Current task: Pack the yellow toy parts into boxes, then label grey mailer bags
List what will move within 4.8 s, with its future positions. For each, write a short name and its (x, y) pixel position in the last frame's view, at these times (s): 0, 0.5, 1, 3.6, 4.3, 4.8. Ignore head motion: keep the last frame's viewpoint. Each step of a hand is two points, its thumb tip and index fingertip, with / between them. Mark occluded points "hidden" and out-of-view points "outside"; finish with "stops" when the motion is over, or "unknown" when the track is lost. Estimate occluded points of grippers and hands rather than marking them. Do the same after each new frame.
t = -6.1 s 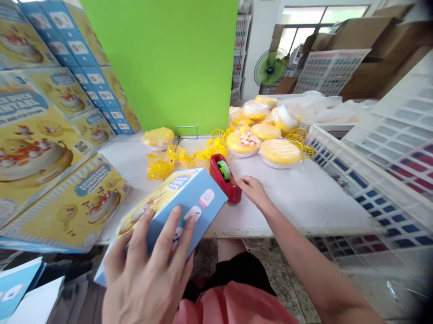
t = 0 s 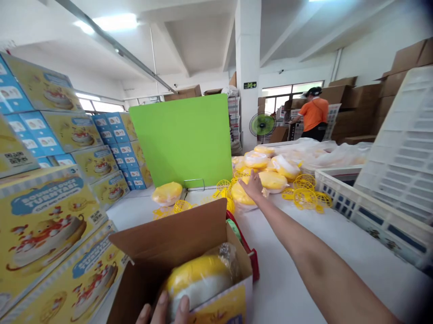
blue and yellow toy box: hidden hidden (186, 294) (179, 283) (185, 294) (185, 294)
clear bag of small colorful toy pieces: hidden (262, 191) (185, 276) (199, 268) (189, 277) (189, 277)
yellow plastic net scoops: hidden hidden hidden (279, 221) outside outside
right hand: (240, 182)/(251, 172) (265, 186)/(260, 184) (207, 294)/(172, 269) (295, 218)/(289, 216) outside/(261, 309) unknown

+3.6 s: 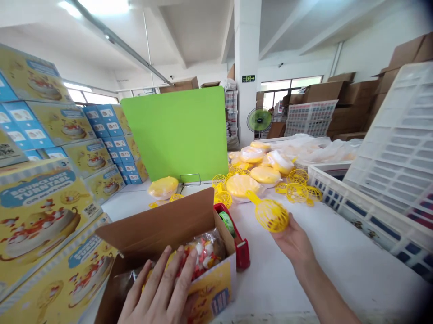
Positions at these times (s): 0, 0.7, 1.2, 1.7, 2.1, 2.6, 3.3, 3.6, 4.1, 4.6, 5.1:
blue and yellow toy box: (173, 270) (178, 279) (178, 279) (181, 276) (181, 274) (175, 281) (179, 278) (181, 277) (180, 279) (178, 280) (178, 290)
clear bag of small colorful toy pieces: (193, 257) (183, 265) (183, 265) (201, 252) (199, 254) (192, 249) (181, 257) (182, 258) (179, 262) (133, 304) (133, 304)
yellow plastic net scoops: (269, 213) outside outside outside hidden (180, 277) (171, 261) (178, 267) (184, 264) (179, 277) (179, 277)
right hand: (286, 211)/(280, 208) outside/(247, 290) unknown

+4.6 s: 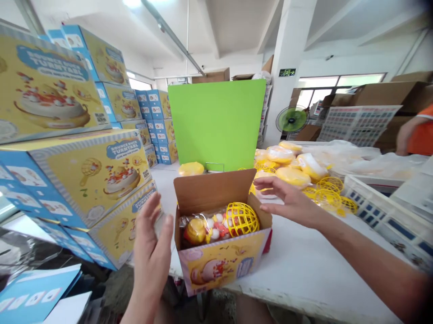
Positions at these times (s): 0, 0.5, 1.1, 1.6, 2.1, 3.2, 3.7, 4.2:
blue and yellow toy box: (222, 236) (222, 242) (226, 242) (225, 241) (223, 243) (216, 223) stops
left hand: (173, 218)/(162, 196) (190, 225)/(189, 212) (212, 223)/(213, 213) (219, 257)/(209, 214) (215, 244)/(212, 214) (219, 240)/(226, 220) stops
right hand: (259, 207)/(250, 186) (250, 216)/(243, 200) (222, 172)/(209, 164) (250, 246)/(226, 210) (252, 244)/(232, 217) (272, 218)/(270, 218) (264, 222)/(265, 227) (263, 244)/(264, 255)

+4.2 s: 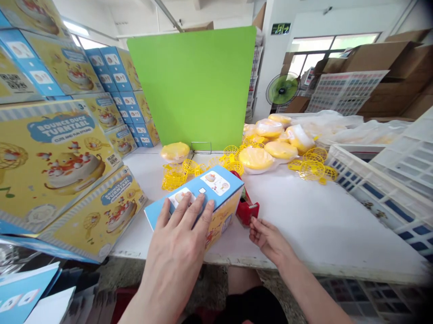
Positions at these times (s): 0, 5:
stack of blue and yellow toy boxes: (51, 157) (105, 119)
left hand: (202, 226)/(211, 204) (109, 168)/(107, 166)

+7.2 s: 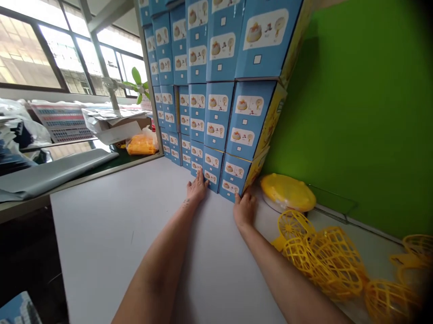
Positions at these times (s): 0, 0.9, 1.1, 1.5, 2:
stack of blue and yellow toy boxes: (233, 112) (234, 104) stops
pile of yellow plastic net scoops: (321, 259) outside outside outside outside
left hand: (210, 181)/(202, 170) (225, 241)/(217, 223) (225, 241)/(215, 222) outside outside/(408, 277)

